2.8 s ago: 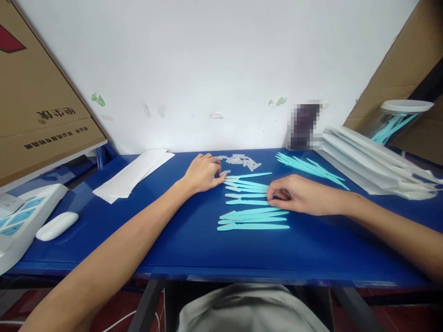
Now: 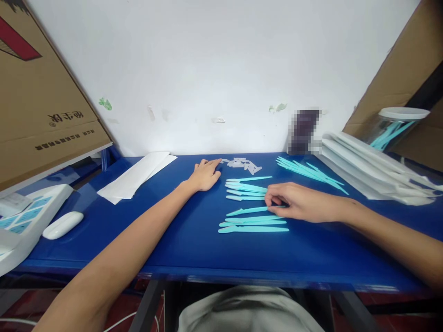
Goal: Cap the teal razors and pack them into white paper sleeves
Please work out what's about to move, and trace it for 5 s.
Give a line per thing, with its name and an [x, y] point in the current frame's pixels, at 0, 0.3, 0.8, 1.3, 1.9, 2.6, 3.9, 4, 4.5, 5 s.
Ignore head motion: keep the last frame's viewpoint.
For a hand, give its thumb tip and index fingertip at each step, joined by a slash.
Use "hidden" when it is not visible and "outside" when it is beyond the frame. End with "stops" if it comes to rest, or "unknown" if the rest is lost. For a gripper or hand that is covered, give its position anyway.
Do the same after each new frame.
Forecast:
teal razor: [253, 209] [253, 195] [255, 183] [258, 180] [258, 175] [255, 186] hidden hidden hidden hidden
teal razor: [256, 219] [256, 219] [256, 219] [256, 219] [256, 219] [256, 219] [253, 191] [253, 189] [256, 181] [257, 177]
clear razor cap: hidden hidden hidden hidden hidden hidden [218, 180] [218, 182] [218, 175] [229, 171]
left hand: [218, 171]/[222, 160] [211, 175]/[217, 174] [214, 174]/[217, 172] [229, 165]/[224, 165] [227, 162]/[222, 161] [227, 170]/[231, 170] [218, 185]/[223, 180] [218, 185]/[224, 181] [218, 177]/[225, 175] [222, 173]/[230, 174]
right hand: [270, 209]/[273, 213] [268, 200]/[271, 203] [269, 188]/[271, 191] [270, 184]/[273, 187] [272, 180]/[274, 183] [269, 188]/[271, 192] [265, 197]/[266, 204] [266, 193]/[265, 199] [268, 184]/[268, 191] [269, 178]/[273, 188]

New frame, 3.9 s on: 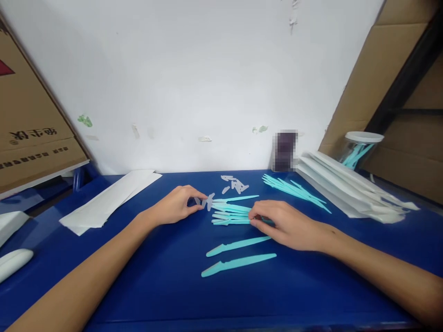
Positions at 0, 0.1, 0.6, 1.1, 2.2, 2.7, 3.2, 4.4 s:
teal razor: [241, 214] [241, 211] [244, 203] [245, 199] hidden hidden hidden hidden
teal razor: [239, 244] [239, 244] [239, 244] [239, 244] [239, 244] [239, 246] [242, 227] [238, 201]
clear razor cap: [204, 202] [204, 204] [205, 196] [215, 194] hidden hidden hidden hidden
clear razor cap: hidden hidden hidden hidden [195, 204] [198, 212] [207, 207] [216, 204]
left hand: [204, 208]/[211, 201] [204, 208]/[212, 203] [204, 199]/[213, 196] [208, 197]/[215, 197] [194, 204]/[197, 199] [198, 214]/[200, 212] [208, 214]/[203, 210] [214, 208]/[214, 206]
right hand: [253, 222]/[254, 229] [253, 218]/[253, 224] [255, 207]/[255, 213] [256, 201]/[260, 211] [252, 209]/[251, 212] [254, 244]/[251, 242] [258, 234]/[266, 238] [256, 213]/[265, 221]

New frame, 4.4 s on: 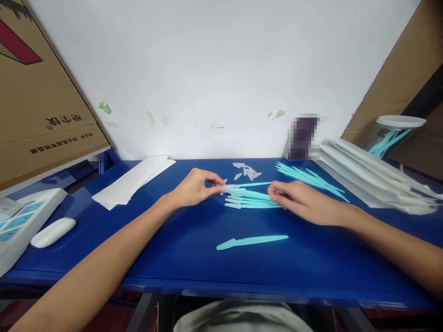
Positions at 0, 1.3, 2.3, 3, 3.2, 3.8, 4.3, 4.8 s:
teal razor: [253, 241] [252, 237] [255, 185] [255, 180] [255, 186] hidden hidden hidden
clear razor cap: hidden [220, 192] [215, 180] [230, 174] [235, 183] hidden hidden hidden
left hand: [228, 191]/[227, 189] [219, 192]/[222, 188] [215, 185]/[218, 184] [228, 175]/[225, 176] [233, 182]/[230, 184] [222, 184]/[222, 182] [218, 185]/[217, 187] [218, 183]/[219, 180]
right hand: [270, 196]/[278, 205] [268, 235]/[273, 235] [272, 197]/[276, 203] [273, 188]/[278, 193] [272, 191]/[273, 195] [270, 194]/[273, 200] [299, 179]/[302, 179] [293, 169]/[293, 173]

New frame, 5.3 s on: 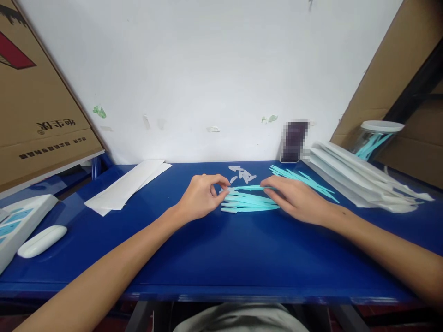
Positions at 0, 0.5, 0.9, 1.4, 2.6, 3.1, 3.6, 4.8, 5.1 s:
white paper sleeve: [125, 186] [125, 186] [125, 186] [125, 186] [141, 185] [141, 187] [155, 159] [182, 160] [189, 149]
bunch of capped teal razors: [248, 201] [248, 201] [248, 201] [248, 201] [245, 201] [239, 205] [228, 198] [213, 145] [209, 134]
teal razor: [252, 188] [249, 194] [248, 197] hidden hidden hidden hidden hidden hidden
left hand: [227, 191]/[229, 190] [234, 196]/[236, 195] [228, 183]/[229, 187] [234, 196]/[233, 196] [170, 177]/[155, 165] [168, 179]/[153, 165] [144, 132]/[164, 136] [176, 157]/[182, 154] [176, 157]/[190, 158]
right hand: [266, 191]/[260, 191] [264, 196]/[257, 197] [260, 200]/[254, 203] [262, 195]/[255, 197] [256, 215]/[244, 186] [255, 214]/[252, 204] [239, 202]/[235, 202] [214, 155]/[207, 152] unknown

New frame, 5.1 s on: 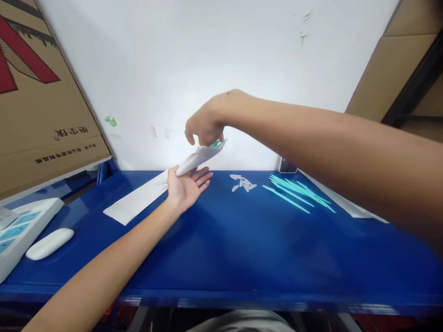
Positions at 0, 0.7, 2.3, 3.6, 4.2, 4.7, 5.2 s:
white paper sleeve: [197, 159] [216, 165] hidden [385, 179] stops
bunch of uncapped teal razors: [300, 190] [300, 190] [300, 190] [296, 189] [274, 194] [272, 203] [249, 206]
left hand: [182, 165]/[196, 166] [201, 170]/[220, 172] [232, 211]/[232, 226] [232, 202]/[236, 197] [242, 195]/[246, 185] [241, 190]/[245, 186] [231, 177]/[233, 173]

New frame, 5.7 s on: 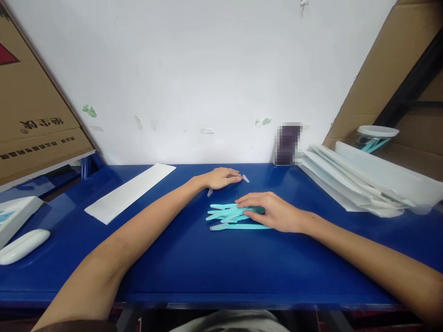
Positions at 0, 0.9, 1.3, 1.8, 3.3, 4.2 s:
teal razor: hidden [244, 174] [246, 177] [242, 177] [239, 178] [245, 188]
clear razor cap: hidden [226, 180] [218, 173] [227, 175] [227, 180] [233, 188]
left hand: [242, 178]/[245, 178] [225, 178]/[229, 174] [217, 167]/[221, 167] [226, 175]/[225, 175] [229, 180]/[227, 181] [219, 197]/[224, 199]
right hand: [244, 214]/[234, 211] [247, 175]/[245, 178] [248, 178]/[245, 180] [248, 178]/[243, 178] [247, 182]/[237, 177] [251, 204]/[251, 209]

